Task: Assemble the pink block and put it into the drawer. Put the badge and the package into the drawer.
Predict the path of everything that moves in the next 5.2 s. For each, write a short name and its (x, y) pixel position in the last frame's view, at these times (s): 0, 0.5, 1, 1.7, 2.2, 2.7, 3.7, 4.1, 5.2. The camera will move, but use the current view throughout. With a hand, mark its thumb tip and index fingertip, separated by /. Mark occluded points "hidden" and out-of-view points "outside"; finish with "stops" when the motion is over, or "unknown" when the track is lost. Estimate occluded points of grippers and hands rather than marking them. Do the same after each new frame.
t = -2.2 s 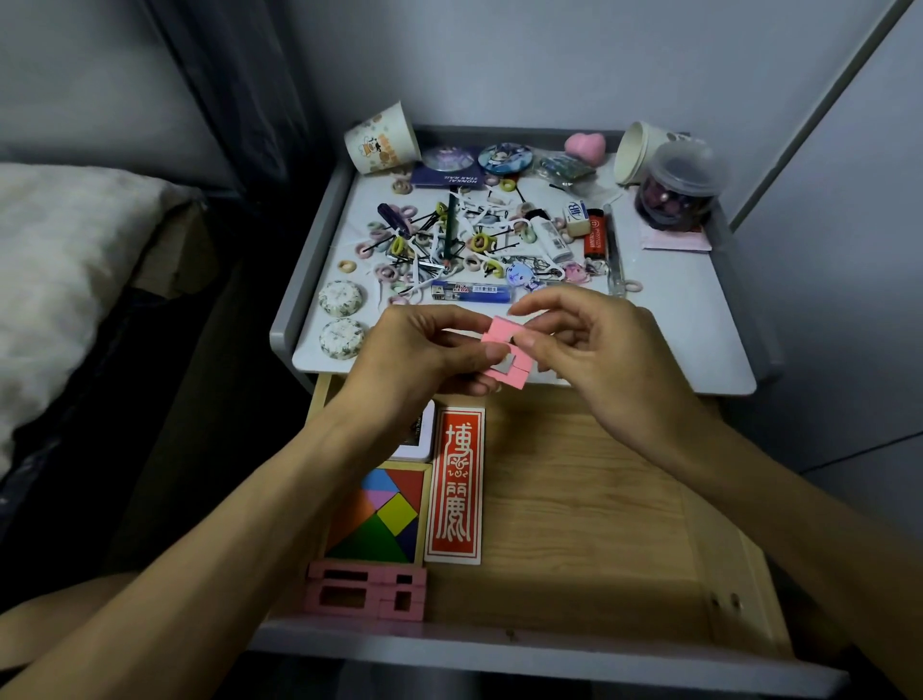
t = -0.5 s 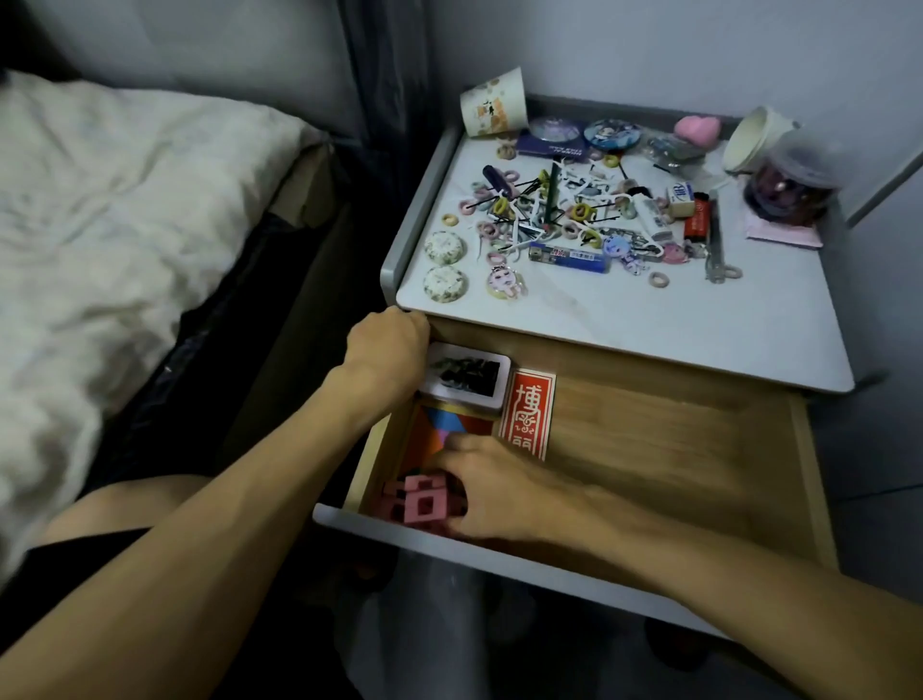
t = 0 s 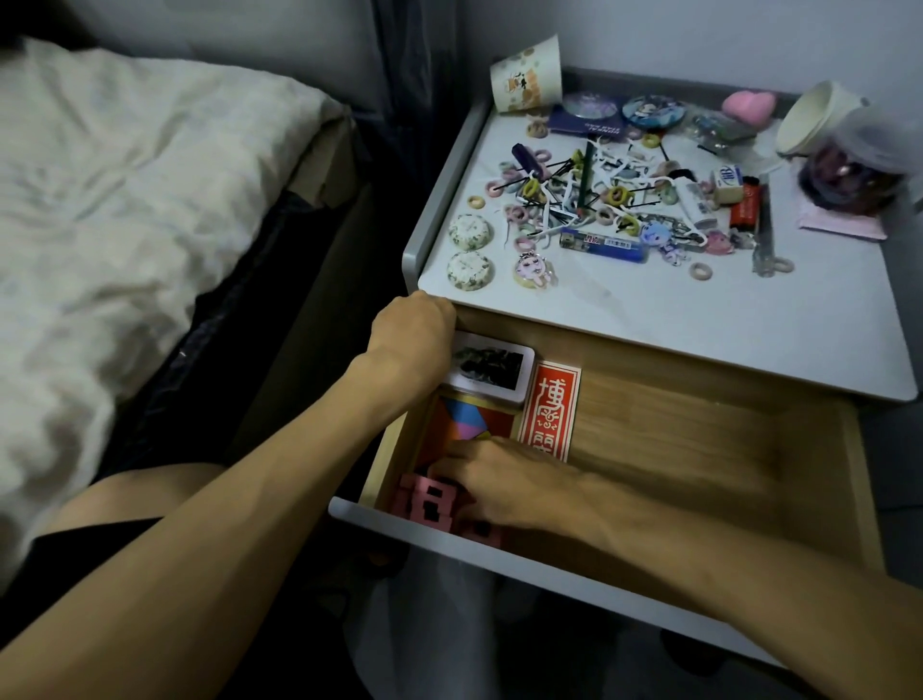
small pink block: (433, 502) (414, 496) stops
purple badge package: (588, 115) (588, 115) (588, 115) (588, 115) (588, 115) (588, 115) (599, 112) (613, 107) (607, 170)
green badge package with red-white header: (721, 130) (721, 130) (721, 130) (721, 130) (721, 130) (721, 130) (705, 121) (720, 95) (575, 137)
paper cup with orange print: (526, 77) (526, 77) (526, 77) (526, 77) (526, 77) (526, 77) (526, 77) (536, 49) (556, 73)
left hand: (428, 330)/(431, 319) (425, 337)/(433, 327) (427, 332)/(434, 321) (428, 329)/(431, 319) (539, 241)/(532, 235) (571, 218)/(563, 193) (602, 121)/(552, 100) (582, 102)/(596, 75) (583, 133)/(584, 154)
right hand: (445, 501)/(429, 471) (430, 504)/(421, 476) (421, 503)/(421, 482) (440, 484)/(428, 437) (640, 280)/(622, 271) (626, 253)/(611, 229) (716, 129)/(710, 139) (725, 82)/(715, 86) (751, 160)/(722, 164)

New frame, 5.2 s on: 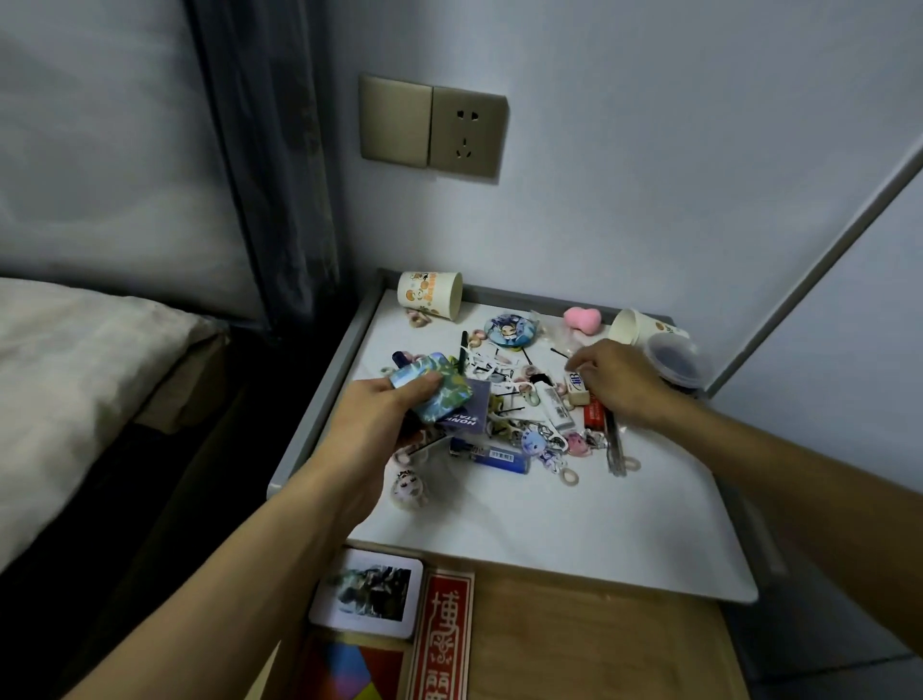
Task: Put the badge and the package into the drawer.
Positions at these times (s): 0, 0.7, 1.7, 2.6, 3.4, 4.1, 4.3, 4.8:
purple badge package: (464, 408) (450, 388) (479, 487) (228, 662) (243, 656) (273, 665) (339, 674) outside
green badge package with red-white header: (431, 387) (421, 375) (472, 435) (372, 580) (378, 580) (370, 589) stops
blue round anime badge: (511, 331) (488, 321) (475, 321) stops
left hand: (439, 379)/(443, 394) (428, 365)/(434, 379) (456, 440)/(459, 459) (240, 655)/(229, 646) (252, 653)/(244, 639) (270, 636)/(279, 634) (303, 682)/(306, 646) (353, 650)/(353, 661)
right hand: (588, 370)/(569, 369) (510, 334)/(511, 318) (509, 452)/(504, 433) (377, 588)/(379, 583) (408, 601)/(423, 579) (390, 599)/(392, 622) (364, 689)/(357, 668) (404, 644)/(396, 646)

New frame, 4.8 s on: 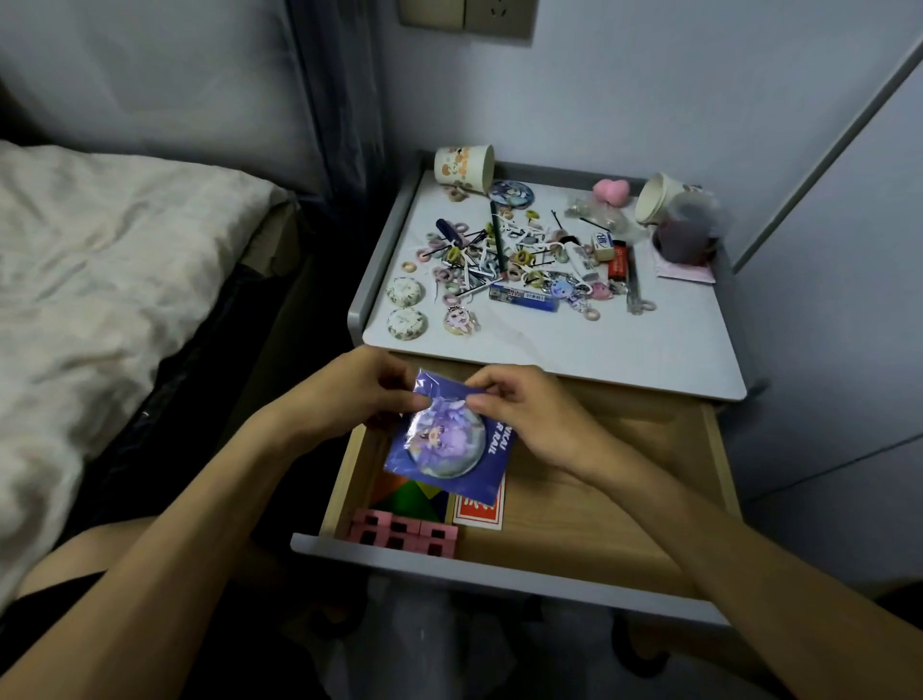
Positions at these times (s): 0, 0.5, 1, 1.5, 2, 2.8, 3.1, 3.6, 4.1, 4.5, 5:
purple badge package: (448, 437) (441, 459) (413, 472) stops
small pink character badge: (460, 319) (460, 319) (460, 319) (460, 319) (460, 315) (487, 317) (471, 348) (371, 522) (367, 528) stops
white floral round badge: (407, 323) (407, 323) (407, 323) (407, 323) hidden hidden (425, 288) (376, 370) (382, 375) (388, 379) (394, 394)
left hand: (428, 402)/(429, 406) (392, 402)/(371, 403) (375, 397)/(365, 412) (382, 379)/(369, 387) (420, 317)/(411, 287) (413, 282)/(415, 273) (424, 297)/(425, 283) (391, 379)/(389, 361) (398, 387)/(397, 369) (401, 388)/(400, 368) (407, 404)/(409, 379)
right hand: (464, 399)/(459, 396) (478, 467)/(474, 475) (444, 481)/(441, 479) (444, 448)/(454, 457) (446, 326)/(461, 293) (470, 330)/(476, 301) (465, 359)/(458, 338) (361, 515)/(366, 500) (364, 518)/(367, 504) (394, 517)/(360, 493) (411, 469)/(396, 451)

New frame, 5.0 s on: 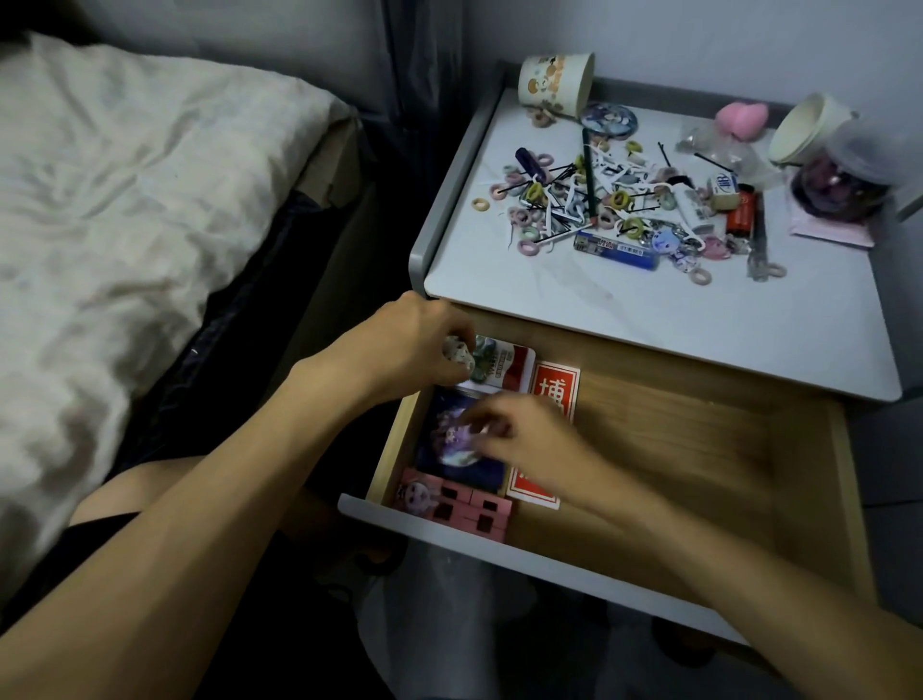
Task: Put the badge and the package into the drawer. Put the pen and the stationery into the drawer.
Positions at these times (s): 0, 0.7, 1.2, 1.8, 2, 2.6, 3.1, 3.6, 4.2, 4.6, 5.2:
white floral round badge: (459, 354) (498, 477) (467, 506) stops
green pencil: (588, 173) (588, 173) (588, 173) (588, 173) (588, 173) (605, 155) (618, 140) (551, 208) (566, 152) (505, 163) (448, 159)
clear pen with dark core: (759, 237) (759, 237) (759, 237) (759, 237) (759, 237) (758, 252) (757, 264) (754, 259) (641, 222) (539, 189) (459, 185)
left hand: (472, 365)/(475, 337) (446, 380)/(439, 356) (437, 366)/(437, 353) (446, 318)/(439, 310) (498, 262)/(503, 265) (607, 158)/(601, 137) (609, 159)/(601, 143) (570, 193)/(587, 187) (594, 146)/(596, 169) (547, 184)/(527, 198) (475, 145)/(479, 172)
right hand: (469, 435)/(454, 414) (494, 490)/(488, 458) (463, 507)/(446, 472) (504, 434)/(494, 418) (600, 330)/(581, 324) (740, 197)/(736, 190) (728, 225)/(757, 202) (752, 232)/(771, 203) (651, 206)/(641, 200) (557, 168)/(559, 151) (531, 154)/(550, 152)

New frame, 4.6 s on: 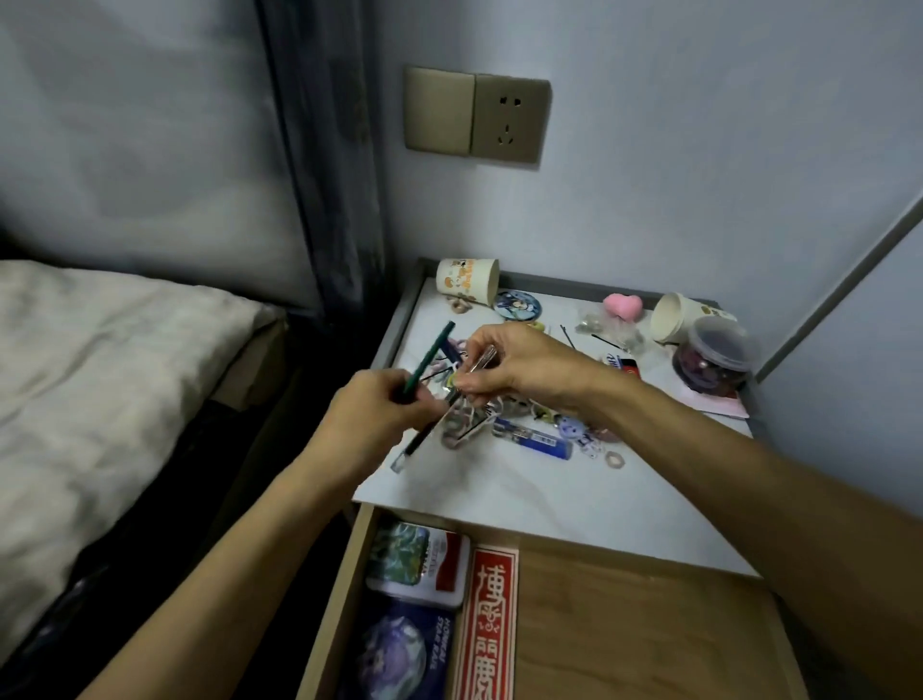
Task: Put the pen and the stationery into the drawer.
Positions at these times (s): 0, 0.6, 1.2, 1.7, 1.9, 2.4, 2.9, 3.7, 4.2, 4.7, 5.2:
green pencil: (412, 380) (354, 371) (395, 401) (538, 508) (553, 521) (621, 495) (540, 556) outside (459, 654) outside outside
clear pen with dark core: (443, 410) (367, 406) (409, 398) (542, 508) (551, 524) (518, 494) (522, 502) (388, 456) (387, 540) (415, 569) (452, 576)
dark blue-handled screwdriver: (450, 351) (449, 339) (509, 292) (570, 501) (582, 516) (521, 504) (540, 497) (401, 490) (402, 520) (436, 541) (464, 544)
left hand: (451, 400)/(434, 413) (385, 362)/(390, 386) (420, 360)/(440, 391) (564, 504)/(568, 515) (571, 521)/(584, 540) (513, 507)/(512, 529) (560, 534)/(549, 537) (405, 463)/(431, 496) (410, 508)/(425, 516) (421, 519)/(464, 542) (455, 539)/(479, 546)
right hand: (460, 383)/(462, 365) (445, 344)/(462, 340) (502, 270)/(507, 273) (573, 481)/(572, 465) (578, 463)/(570, 462) (699, 414)/(669, 420) (578, 469)/(558, 470) (492, 694)/(489, 695) (457, 616)/(460, 641) (475, 594)/(472, 610) (453, 608)/(459, 608)

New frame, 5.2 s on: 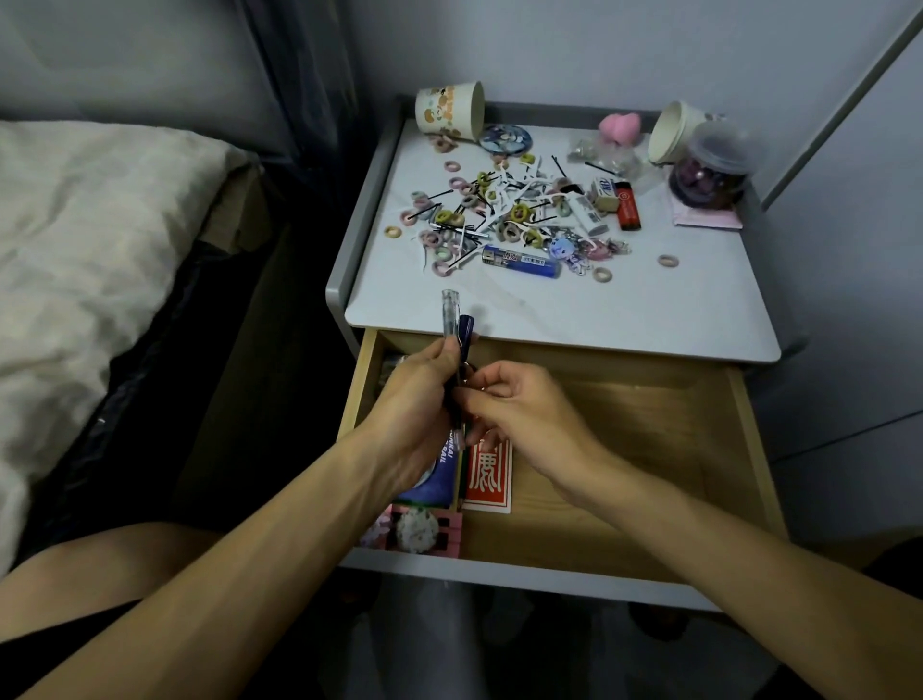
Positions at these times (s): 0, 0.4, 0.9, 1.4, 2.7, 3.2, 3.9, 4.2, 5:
clear pen with dark core: (453, 368) (470, 364) (497, 453) (482, 435) (478, 427) stops
dark blue-handled screwdriver: (463, 346) (436, 339) (401, 330) (396, 322) (495, 393) stops
blue pencil lead case: (521, 261) (521, 261) (521, 261) (521, 261) (521, 261) (521, 261) (521, 261) (521, 261) (537, 235)
red lighter: (626, 205) (626, 205) (626, 205) (626, 205) (626, 205) (626, 205) (626, 205) (626, 205) (635, 169)
left hand: (454, 342)/(477, 348) (461, 320)/(473, 347) (403, 315)/(420, 325) (393, 303)/(413, 323) (420, 374)/(394, 371) (424, 374)/(399, 369) (442, 342)/(422, 342) (495, 270)/(493, 262) (515, 241)/(510, 233)
right hand: (455, 392)/(461, 396) (471, 395)/(466, 404) (491, 476)/(495, 462) (469, 417)/(478, 435) (489, 400)/(492, 394) (477, 396)/(493, 384) (500, 401)/(498, 393) (581, 307)/(574, 302) (638, 193)/(647, 182)

